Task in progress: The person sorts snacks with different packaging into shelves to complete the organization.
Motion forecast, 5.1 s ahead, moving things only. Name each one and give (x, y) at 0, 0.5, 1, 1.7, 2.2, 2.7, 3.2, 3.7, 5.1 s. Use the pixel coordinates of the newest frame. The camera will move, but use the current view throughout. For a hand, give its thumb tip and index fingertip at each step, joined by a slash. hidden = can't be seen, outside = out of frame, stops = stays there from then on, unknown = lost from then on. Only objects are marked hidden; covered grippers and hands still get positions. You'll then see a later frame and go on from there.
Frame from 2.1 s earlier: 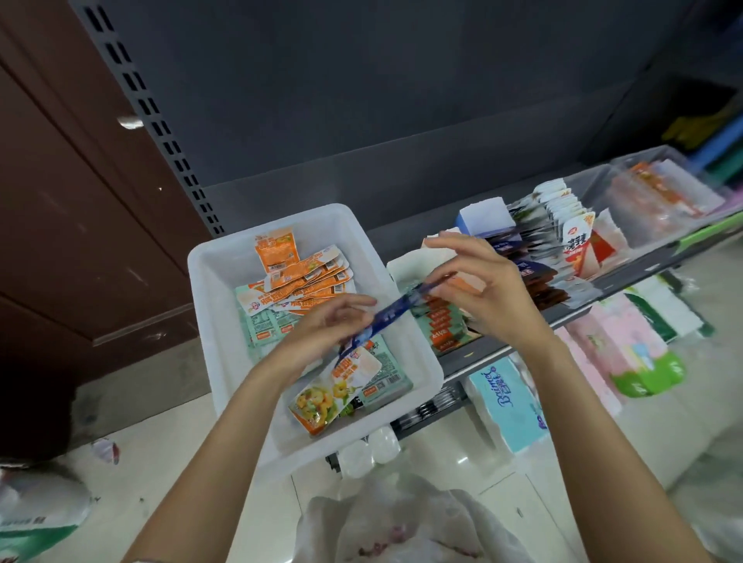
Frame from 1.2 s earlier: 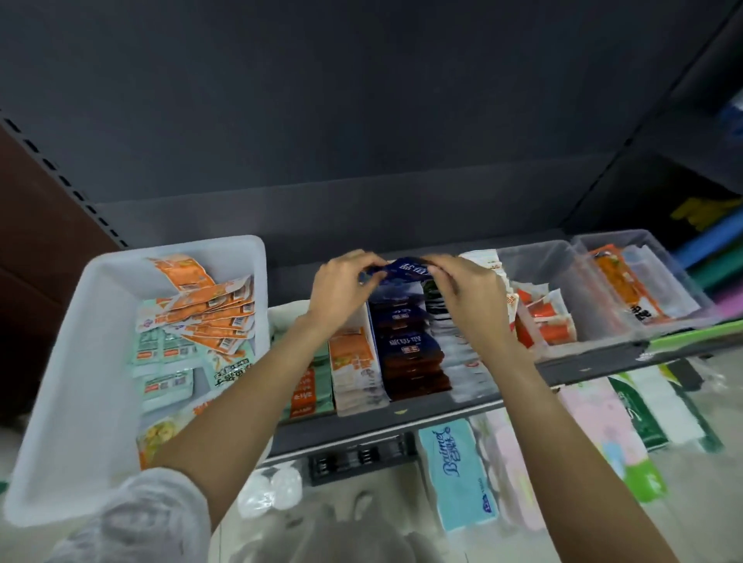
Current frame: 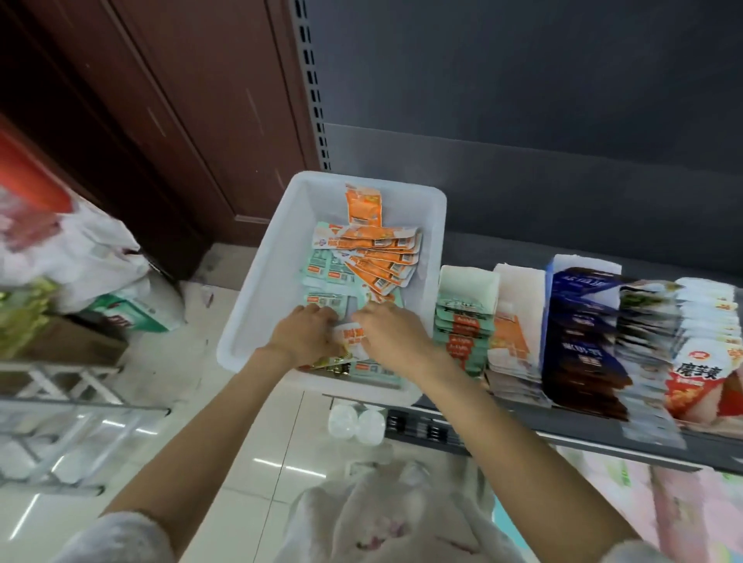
orange and white snack packet: (347, 342) (347, 323) (578, 315) hidden hidden hidden hidden hidden hidden
mint green snack packet: (377, 367) (377, 367) (377, 367) (377, 367) (375, 319) (356, 326) (347, 305) (427, 265) hidden
left hand: (342, 348)/(336, 320) (343, 329)/(346, 316) (512, 310)/(505, 261) (415, 302)/(416, 295) (328, 362)/(343, 322) (350, 330)/(342, 298) (338, 304)/(340, 283) (397, 256)/(402, 230) (399, 292)/(406, 270)
right hand: (369, 328)/(353, 315) (360, 325)/(365, 309) (606, 330)/(606, 311) (483, 330)/(467, 306) (363, 370)/(371, 299) (378, 322)/(370, 312) (358, 315)/(360, 278) (431, 261)/(436, 239) (483, 290)/(466, 273)

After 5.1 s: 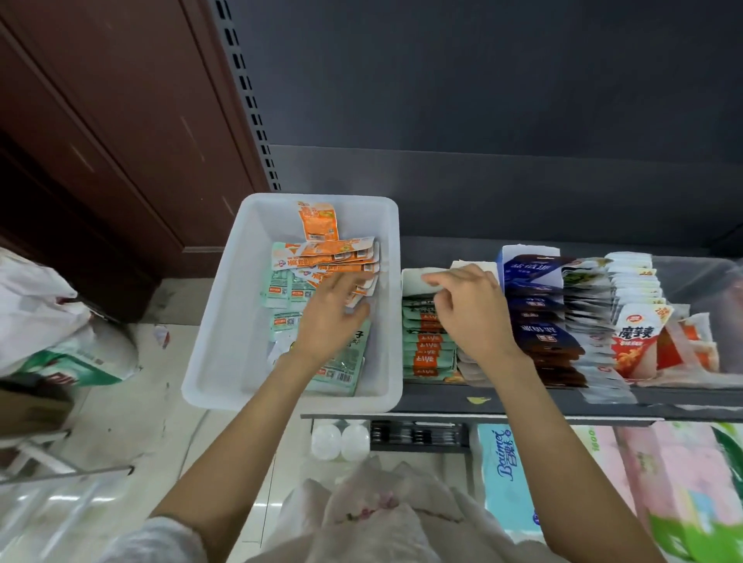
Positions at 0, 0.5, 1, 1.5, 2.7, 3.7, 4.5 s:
mint green snack packet: (342, 362) (334, 352) (353, 270) (461, 261) (430, 277) stops
black and white snack packet: (281, 348) (281, 348) (281, 348) (281, 348) (314, 360) outside (603, 269)
left hand: (365, 301)/(369, 278) (327, 371)/(311, 332) (343, 313)/(345, 281) (429, 259)/(432, 256) (309, 369)/(318, 334) (587, 275)/(591, 245) (584, 277)/(582, 269)
right hand: (444, 287)/(427, 273) (348, 328)/(342, 321) (378, 254)/(381, 243) (480, 246)/(476, 241) (336, 373)/(338, 334) outside (595, 250)/(571, 248)

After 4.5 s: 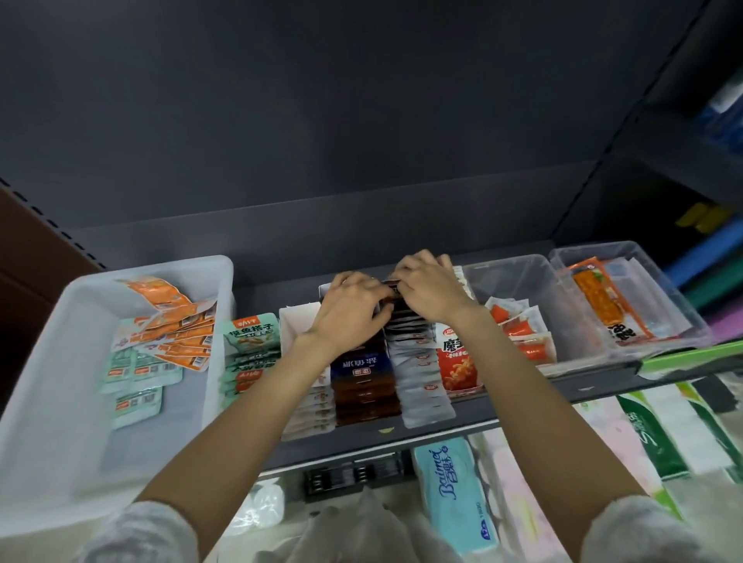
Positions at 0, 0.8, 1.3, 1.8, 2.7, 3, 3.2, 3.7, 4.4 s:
orange and white snack packet: hidden (125, 321) (178, 317) (125, 353) (306, 336) (295, 361) (294, 370) (301, 387) (301, 387)
orange and white snack packet: (157, 293) (157, 293) (157, 293) (157, 293) (157, 293) (157, 293) (157, 293) (166, 341) (164, 350)
left hand: (388, 303)/(392, 294) (123, 370)/(121, 354) (141, 365)/(127, 335) (112, 354)/(114, 343) (280, 338)/(287, 324) (277, 368)/(285, 345) (265, 384)/(282, 357) (151, 375)/(139, 345) (128, 356)/(123, 346)
right hand: (400, 274)/(388, 274) (158, 351)/(146, 350) (176, 346)/(173, 318) (125, 340)/(134, 335) (335, 332)/(328, 326) (320, 374)/(307, 362) (327, 386)/(316, 362) (162, 358)/(154, 342) (147, 367)/(153, 363)

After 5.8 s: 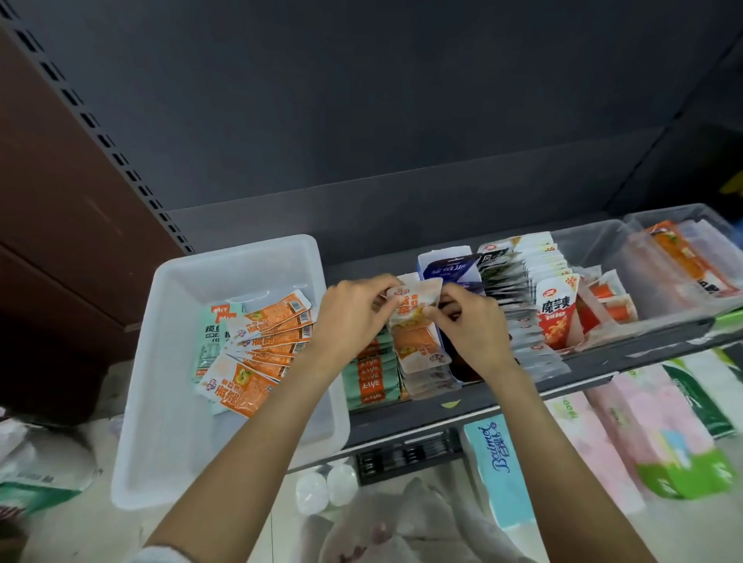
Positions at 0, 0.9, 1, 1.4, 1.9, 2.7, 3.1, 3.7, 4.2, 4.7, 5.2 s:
orange and white snack packet: (414, 305) (407, 329) (407, 329) (407, 329) hidden hidden hidden hidden hidden hidden hidden
orange and white snack packet: (237, 385) (237, 385) (234, 400) (210, 377) (292, 329) (427, 324) (405, 327) (411, 323) (411, 323) (411, 323) hidden
orange and white snack packet: (269, 317) (269, 317) (269, 317) (269, 317) (269, 317) (269, 317) (269, 317) (269, 317) (270, 340) (238, 330) (413, 279)
left hand: (403, 294)/(403, 284) (238, 369)/(233, 346) (235, 371)/(221, 344) (223, 355)/(219, 341) (293, 325)/(289, 312) (406, 325)/(411, 317) (391, 338)/(402, 313) (232, 353)/(228, 335) (246, 373)/(248, 345) (212, 330)/(201, 305) (377, 293)/(377, 280)
right hand: (425, 308)/(432, 298) (268, 367)/(262, 366) (250, 391)/(258, 373) (247, 384)/(239, 358) (319, 319)/(323, 300) (471, 322)/(461, 318) (431, 334)/(422, 317) (269, 337)/(255, 319) (260, 366)/(259, 343) (252, 322)/(253, 322) (436, 266)/(438, 251)

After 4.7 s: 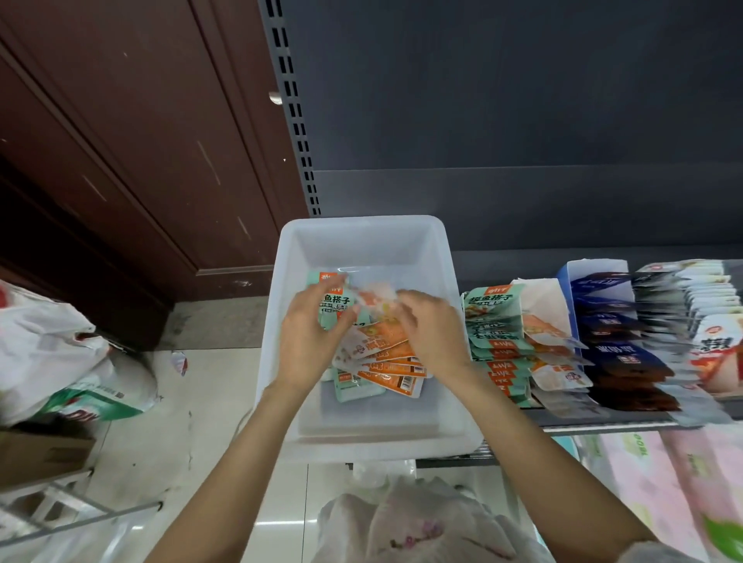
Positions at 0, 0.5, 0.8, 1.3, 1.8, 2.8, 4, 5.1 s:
orange and white snack packet: (377, 306) (608, 294) (615, 313) (566, 325) (544, 321) (550, 324) hidden hidden
orange and white snack packet: hidden (379, 318) (379, 318) (379, 318) (379, 318) (371, 327) (573, 300) (545, 309)
orange and white snack packet: hidden hidden (413, 347) (413, 347) (413, 347) (413, 347) (413, 347) (375, 342)
left hand: (357, 303)/(348, 276) (558, 300)/(562, 287) (573, 312)/(580, 300) (537, 320)/(544, 309) (542, 336)/(541, 328) (351, 323)/(352, 309) (550, 297)/(557, 279) (355, 342)/(353, 318)
right hand: (392, 301)/(388, 301) (655, 286)/(663, 270) (670, 316)/(660, 302) (620, 346)/(593, 316) (565, 342)/(558, 327) (380, 320)/(372, 315) (643, 303)/(619, 279) (391, 346)/(378, 329)

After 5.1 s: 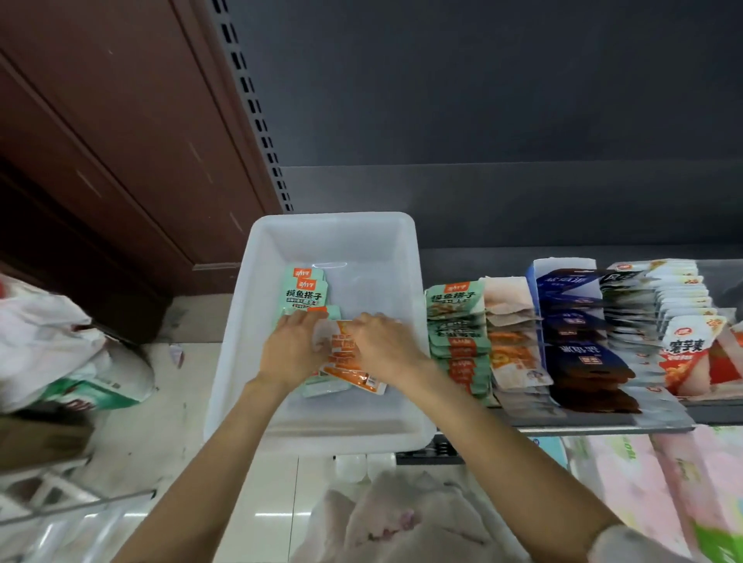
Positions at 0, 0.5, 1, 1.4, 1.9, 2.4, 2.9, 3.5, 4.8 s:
orange and white snack packet: (341, 338) (336, 338) (434, 281) (569, 276) (502, 289) (506, 291) (511, 294) hidden hidden
orange and white snack packet: hidden hidden (372, 346) (372, 346) (372, 346) (372, 346) (335, 340) (470, 269) (520, 281)
left hand: (323, 338)/(323, 313) (322, 324)/(320, 305) (397, 325)/(392, 301) (516, 279)/(515, 271) (495, 301)/(492, 270) (353, 309)/(352, 297) (322, 348)/(324, 328) (438, 274)/(438, 263) (495, 283)/(497, 271)
right hand: (356, 342)/(345, 325) (345, 338)/(341, 327) (432, 285)/(446, 249) (633, 279)/(622, 265) (529, 303)/(506, 286) (461, 285)/(441, 266) (337, 343)/(343, 322) (481, 261)/(479, 246) (532, 284)/(525, 271)

